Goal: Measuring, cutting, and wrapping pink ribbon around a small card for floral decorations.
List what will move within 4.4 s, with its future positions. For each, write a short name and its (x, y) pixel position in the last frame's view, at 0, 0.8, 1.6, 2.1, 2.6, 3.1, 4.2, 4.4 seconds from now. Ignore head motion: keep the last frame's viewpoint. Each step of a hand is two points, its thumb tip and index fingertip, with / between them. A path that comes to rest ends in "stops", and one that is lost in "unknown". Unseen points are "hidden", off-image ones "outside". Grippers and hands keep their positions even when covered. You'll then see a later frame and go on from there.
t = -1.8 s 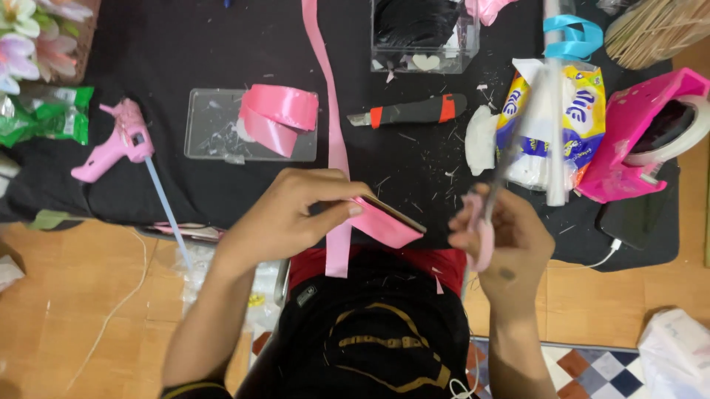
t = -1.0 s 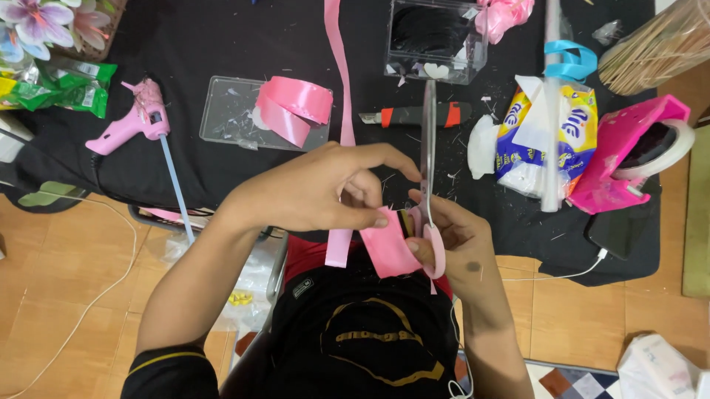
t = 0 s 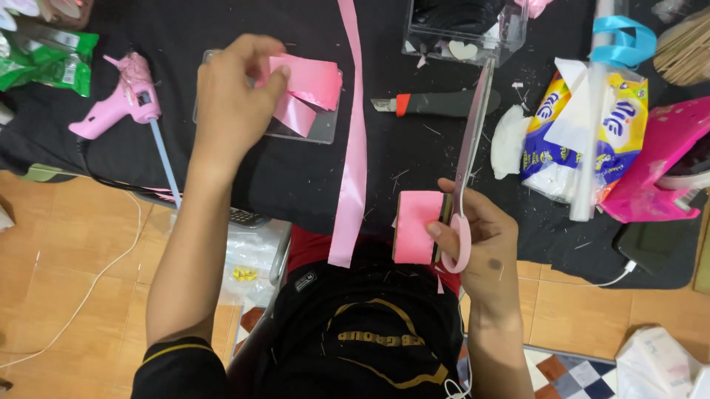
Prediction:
pink-handled scissors: (460, 188) (549, 174) (408, 265) (425, 254) (446, 245) (451, 260) (459, 256) (458, 256)
gold plastic card: (422, 227) (462, 178) (358, 119) (381, 135) (379, 157) (372, 172) (404, 188) (406, 190)
bundle of pink ribbon loops: (418, 227) (459, 174) (350, 112) (376, 129) (378, 152) (371, 168) (407, 187) (408, 189)
left hand: (282, 70)/(283, 53) (420, 203)/(428, 180) (334, 149)/(332, 147) (344, 163)/(350, 144) (341, 171)/(348, 156) (333, 178)/(340, 165) (369, 189)/(375, 178) (368, 187)/(374, 175)
right hand: (427, 223)/(438, 184) (469, 182)/(510, 164) (388, 266)/(384, 272) (438, 319)/(398, 251) (484, 299)/(421, 253) (483, 306)/(426, 275) (488, 319)/(420, 260) (479, 317)/(421, 270)

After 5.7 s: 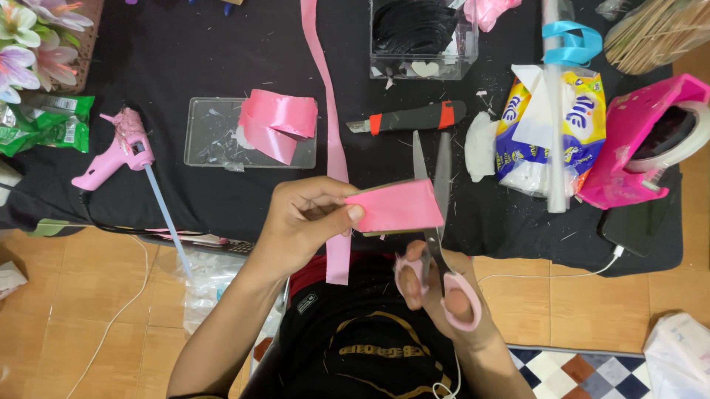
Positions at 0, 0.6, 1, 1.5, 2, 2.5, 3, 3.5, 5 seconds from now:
pink-handled scissors: (434, 242) (434, 219) (441, 171) (433, 158) stops
gold plastic card: (394, 207) (388, 204) (345, 143) (396, 158) (406, 166) (390, 174) (367, 166) (348, 171) (368, 166)
bundle of pink ribbon loops: (396, 206) (389, 200) (341, 137) (398, 155) (412, 164) (393, 168) (373, 162) (358, 163) (378, 166)
left hand: (362, 210)/(366, 203) (359, 207)/(361, 199) (319, 163)/(320, 153) (373, 184)/(374, 173) (346, 151)/(350, 141) (369, 171)/(388, 164) (358, 173)/(364, 160) (343, 166)/(351, 159) (361, 168)/(367, 183)
right hand: (456, 298)/(405, 260) (443, 260)/(407, 241) (441, 193)/(448, 184) (406, 164)/(401, 163) (422, 169)/(415, 166) (405, 181)/(397, 175) (379, 166)/(369, 150) (379, 167)/(371, 156) (389, 177)/(381, 156)

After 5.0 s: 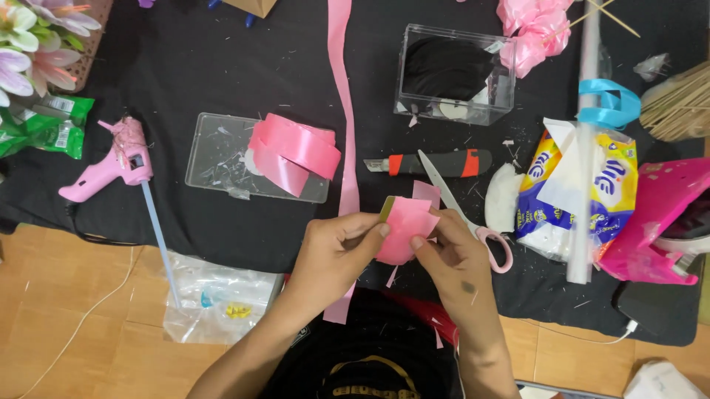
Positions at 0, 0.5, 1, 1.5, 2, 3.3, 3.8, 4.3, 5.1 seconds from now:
gold plastic card: (393, 224) (338, 214) (159, 192) (140, 190) (183, 199) (101, 210) (45, 263) outside outside
long pink ribbon: (349, 166) (349, 166) (349, 166) (349, 166) (349, 166) (349, 166) (350, 184) (349, 198) (372, 268)
bundle of pink ribbon loops: (406, 229) (361, 225) (273, 144) (257, 138) (259, 144) hidden hidden hidden hidden
short pink ribbon piece: (426, 195) (426, 195) (426, 195) (426, 195) (420, 211) (300, 136) hidden hidden hidden
left hand: (385, 227)/(390, 243) (340, 224)/(339, 220) (158, 193)/(157, 189) (137, 190)/(135, 185) (178, 196)/(177, 202) (90, 212)/(96, 210) (63, 264)/(10, 254) outside outside/(346, 349)
right hand: (414, 238)/(407, 213) (367, 216)/(365, 216) (296, 140)/(279, 118) (285, 165)/(255, 107) (413, 230)/(421, 205) (299, 131)/(295, 124) (331, 344)/(325, 330) (326, 308)/(292, 305) (415, 386)/(390, 372)

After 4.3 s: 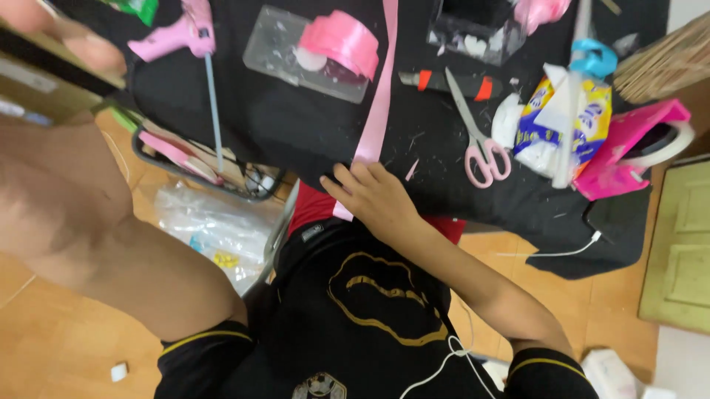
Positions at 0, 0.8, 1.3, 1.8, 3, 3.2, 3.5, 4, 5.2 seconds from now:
gold plastic card: (50, 78) (396, 100) (425, 125) (425, 119) (417, 118) (417, 118) (418, 119) (452, 106) (440, 100)
long pink ribbon: (382, 100) (426, 130) outside outside outside outside outside (420, 1) (412, 9)
left hand: outside/(20, 15) (386, 74)/(428, 86) (433, 96)/(435, 89) (432, 118)/(430, 119) (425, 105)/(419, 117) (425, 107)/(417, 119) (424, 107)/(412, 122) (433, 135)/(426, 142) (413, 132)/(404, 141)
right hand: (351, 188)/(324, 178) (442, 202)/(424, 190) (432, 119)/(424, 134) (420, 124)/(400, 122) (423, 126)/(418, 117) (421, 126)/(423, 130) (425, 123)/(428, 133) (458, 106)/(457, 107) (436, 116)/(439, 116)

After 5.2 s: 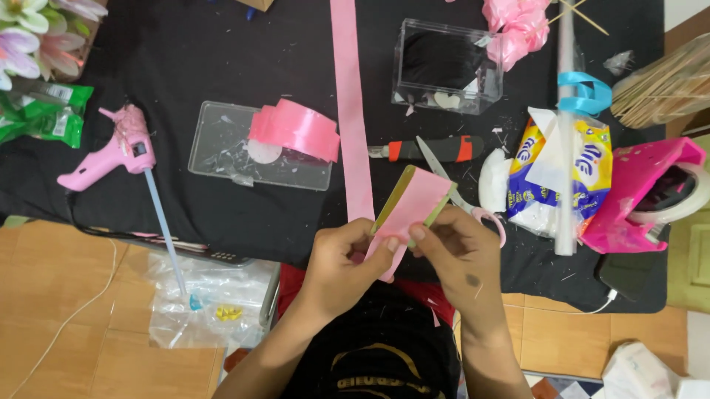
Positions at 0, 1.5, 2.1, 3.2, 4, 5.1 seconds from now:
gold plastic card: (414, 207) (391, 216) (394, 221) (389, 217) (391, 219) (396, 204)
left hand: (389, 243)/(380, 254) (398, 250)/(386, 266) (407, 263)/(390, 228) (407, 256)/(393, 239) (405, 241)/(406, 239) (384, 232)/(350, 168)
right hand: (410, 232)/(414, 231) (422, 208)/(412, 211) (414, 217)/(414, 220) (410, 209)/(407, 217) (416, 210)/(410, 212) (404, 222)/(409, 208)

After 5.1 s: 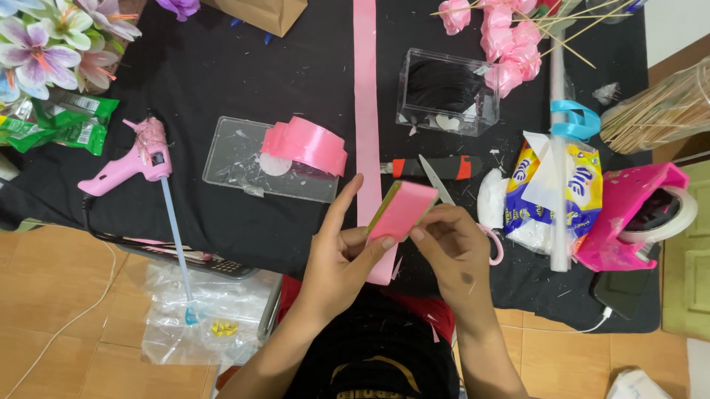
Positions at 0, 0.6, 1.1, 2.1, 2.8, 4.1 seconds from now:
gold plastic card: (402, 213) (395, 207) (380, 235) (467, 222) (424, 210) (433, 238)
long pink ribbon: (367, 166) (361, 165) (368, 167) (446, 173) (380, 188) (367, 208)
left hand: (390, 239)/(358, 178) (392, 248)/(351, 177) (393, 259)/(347, 178) (467, 258)/(435, 184) (402, 263)/(401, 194) (415, 274)/(429, 243)
right hand: (409, 230)/(413, 216) (431, 216)/(428, 197) (401, 227)/(395, 228) (485, 242)/(476, 238) (429, 213)/(421, 206) (442, 228)/(442, 226)

